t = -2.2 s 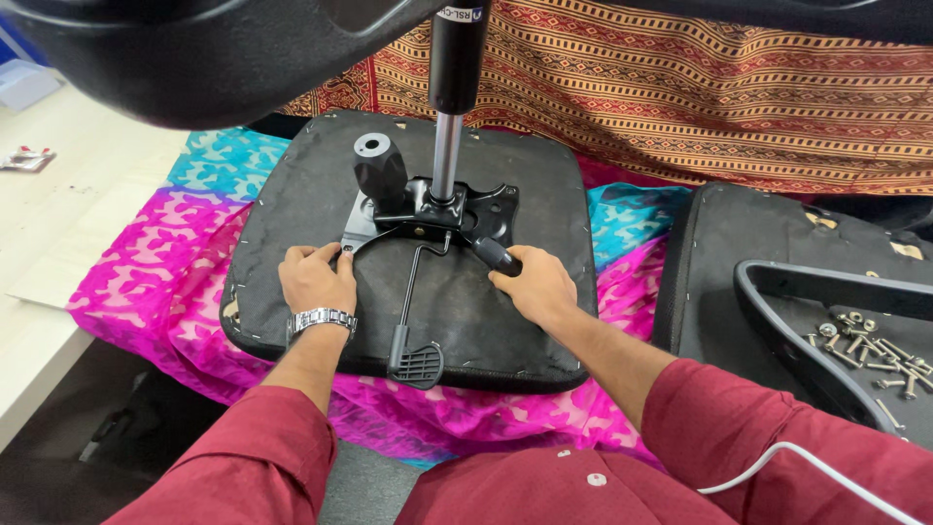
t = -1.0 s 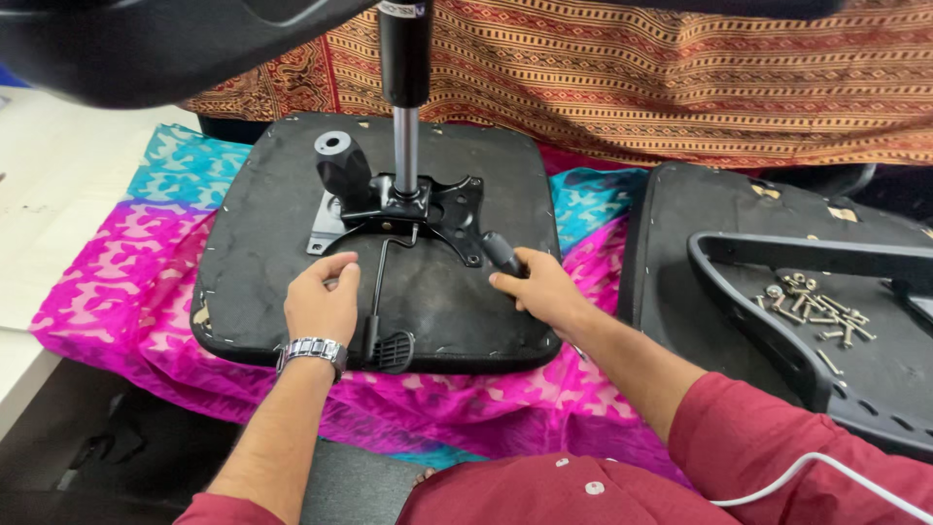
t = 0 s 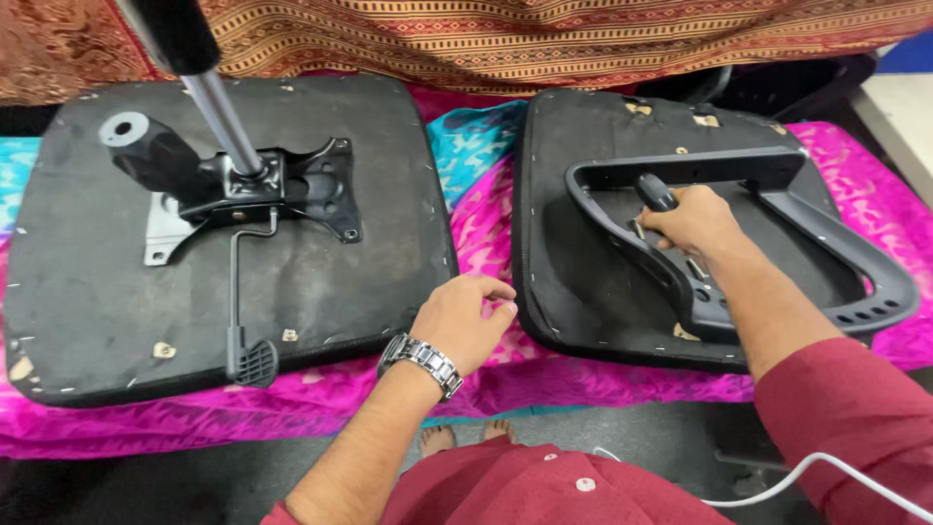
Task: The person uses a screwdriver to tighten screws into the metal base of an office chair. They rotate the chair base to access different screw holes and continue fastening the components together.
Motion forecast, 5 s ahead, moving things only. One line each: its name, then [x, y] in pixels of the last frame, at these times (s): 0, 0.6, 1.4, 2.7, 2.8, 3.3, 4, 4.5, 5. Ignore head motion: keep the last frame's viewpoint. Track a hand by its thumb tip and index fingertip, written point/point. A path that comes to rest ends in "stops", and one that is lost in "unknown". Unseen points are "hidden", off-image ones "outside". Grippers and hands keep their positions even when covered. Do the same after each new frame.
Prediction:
black-handled screwdriver: [668, 211] [619, 170] [359, 254] [229, 249] [237, 239] [213, 182] [212, 189] [216, 189] [206, 190]
small metal screw: hidden hidden [323, 267] hidden hidden [225, 267] stops
left hand: [509, 305]/[505, 294] [454, 287]/[462, 273] [239, 257]/[249, 250] [215, 276]/[218, 260] [221, 275]/[222, 259] [221, 271]/[230, 258] stops
right hand: [642, 222]/[650, 220] [595, 190]/[624, 186] [320, 268]/[339, 267] [202, 272]/[220, 276] [216, 267]/[235, 269] [186, 168]/[222, 162] [184, 183]/[220, 165] [189, 196]/[220, 167] [179, 208]/[201, 184]

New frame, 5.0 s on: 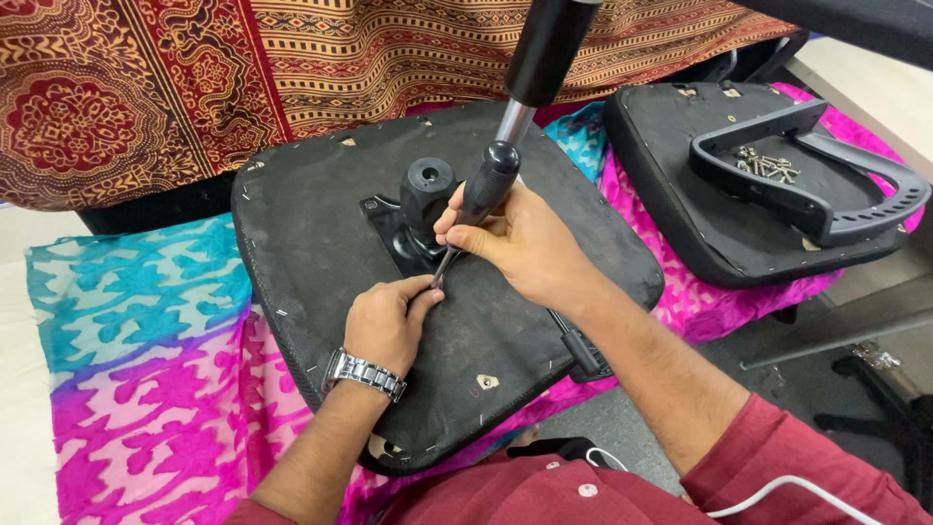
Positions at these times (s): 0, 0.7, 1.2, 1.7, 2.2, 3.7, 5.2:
black-handled screwdriver: [477, 204] [461, 204] [469, 210] [454, 204] [468, 207] [460, 212] [473, 211]
right hand: [451, 231]/[456, 202] [434, 246]/[428, 219] [431, 250]/[440, 238] [426, 238]/[420, 222] [427, 244]/[429, 227] [420, 254]/[425, 241] [429, 246]/[439, 239]

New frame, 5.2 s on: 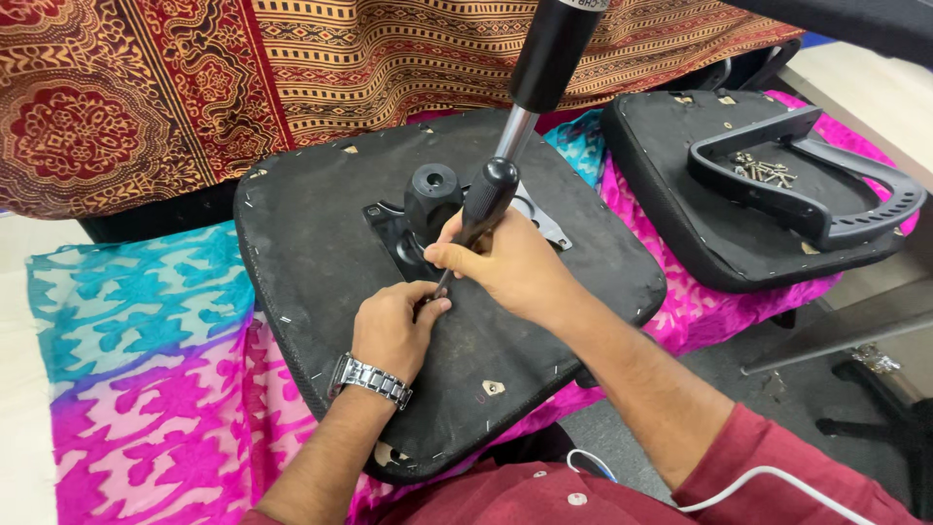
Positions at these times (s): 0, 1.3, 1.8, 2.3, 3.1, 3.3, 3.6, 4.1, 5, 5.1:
black-handled screwdriver: [478, 217] [475, 217] [469, 218] [470, 213] [470, 214] [471, 219] [474, 216] [457, 214] [468, 210] [465, 212]
right hand: [435, 252]/[444, 245] [437, 260]/[436, 228] [437, 263]/[451, 248] [439, 258]/[428, 234] [437, 260]/[436, 224] [437, 260]/[447, 247] [438, 258]/[452, 245] [430, 261]/[424, 236] [442, 256]/[433, 232] [439, 264]/[448, 240]

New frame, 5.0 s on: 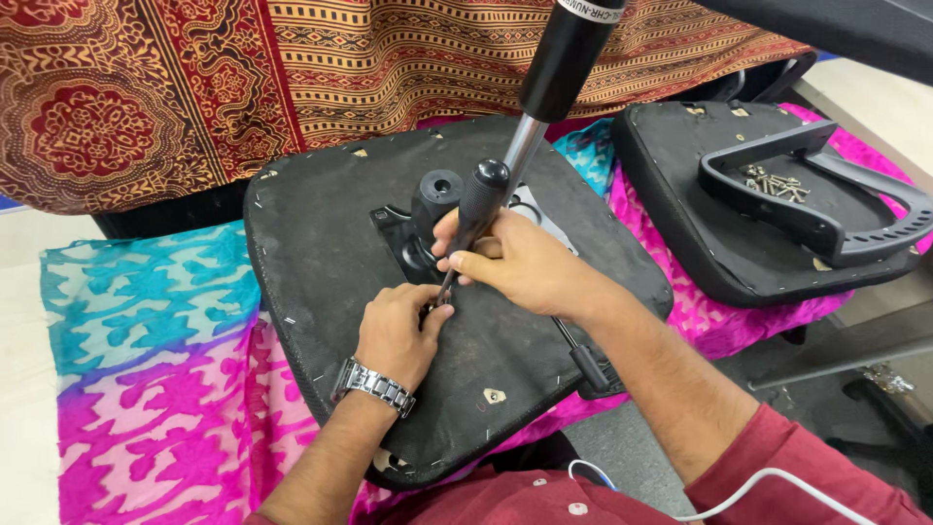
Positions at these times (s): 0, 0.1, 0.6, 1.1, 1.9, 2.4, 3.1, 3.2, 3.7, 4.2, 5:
right hand: [448, 263]/[439, 239] [445, 270]/[454, 246] [441, 269]/[430, 247] [444, 269]/[454, 241] [442, 273]/[431, 259] [447, 260]/[453, 249] [449, 271]/[447, 238] [445, 270]/[435, 250] [448, 259]/[462, 245] [445, 268]/[437, 258] [442, 267]/[454, 259]

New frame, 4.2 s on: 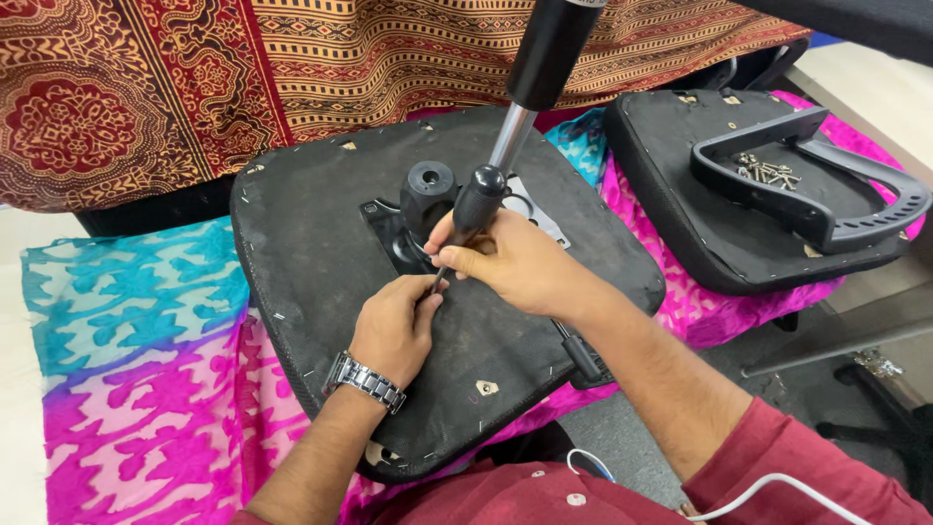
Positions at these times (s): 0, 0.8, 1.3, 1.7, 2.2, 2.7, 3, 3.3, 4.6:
black-handled screwdriver: [471, 217] [471, 218] [452, 223] [460, 217] [468, 214] [457, 221] [456, 223] [458, 219] [456, 215]
right hand: [438, 261]/[430, 251] [436, 260]/[447, 252] [426, 268]/[422, 248] [432, 263]/[443, 239] [438, 264]/[435, 226] [431, 265]/[434, 243] [431, 270]/[430, 254] [435, 274]/[425, 244] [427, 261]/[439, 235]

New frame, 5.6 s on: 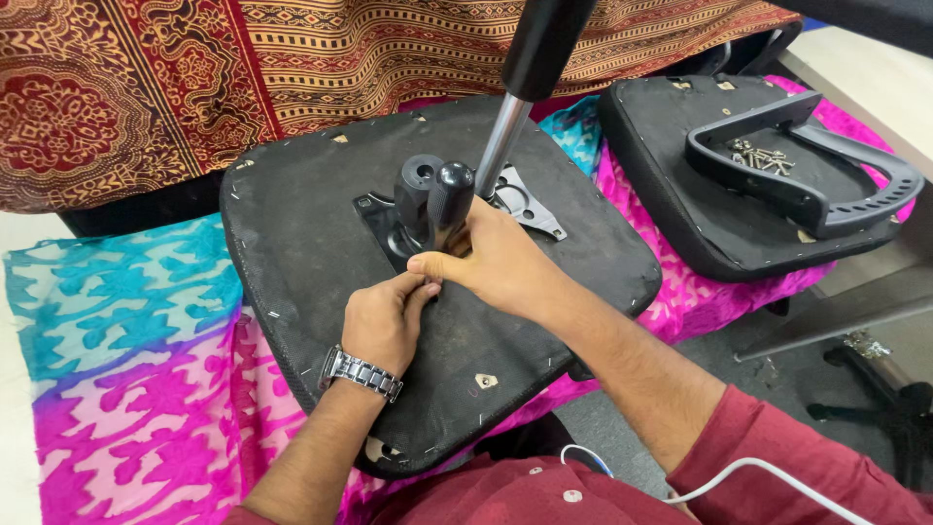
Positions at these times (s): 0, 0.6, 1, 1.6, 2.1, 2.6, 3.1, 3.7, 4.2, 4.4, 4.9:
black-handled screwdriver: [446, 213] [441, 214] [444, 213] [445, 212] [451, 213] [465, 218] [467, 208] [468, 208] [459, 204] [475, 200] [467, 195]
left hand: [436, 284]/[435, 277] [441, 285]/[435, 282] [440, 286]/[432, 280] [441, 283]/[440, 279] [445, 287]/[434, 267] [472, 268]/[443, 227] [465, 251]/[445, 226] [475, 248]/[452, 225] [455, 238]/[448, 220] [459, 242]/[443, 218] [476, 242]/[448, 215]
right hand: [420, 267]/[431, 234] [415, 274]/[428, 245] [421, 269]/[435, 242] [422, 265]/[415, 250] [429, 260]/[437, 239] [446, 258]/[476, 215] [456, 219]/[450, 160] [449, 221]/[471, 189] [459, 213]/[437, 170] [456, 207]/[479, 170] [453, 198]/[475, 157]

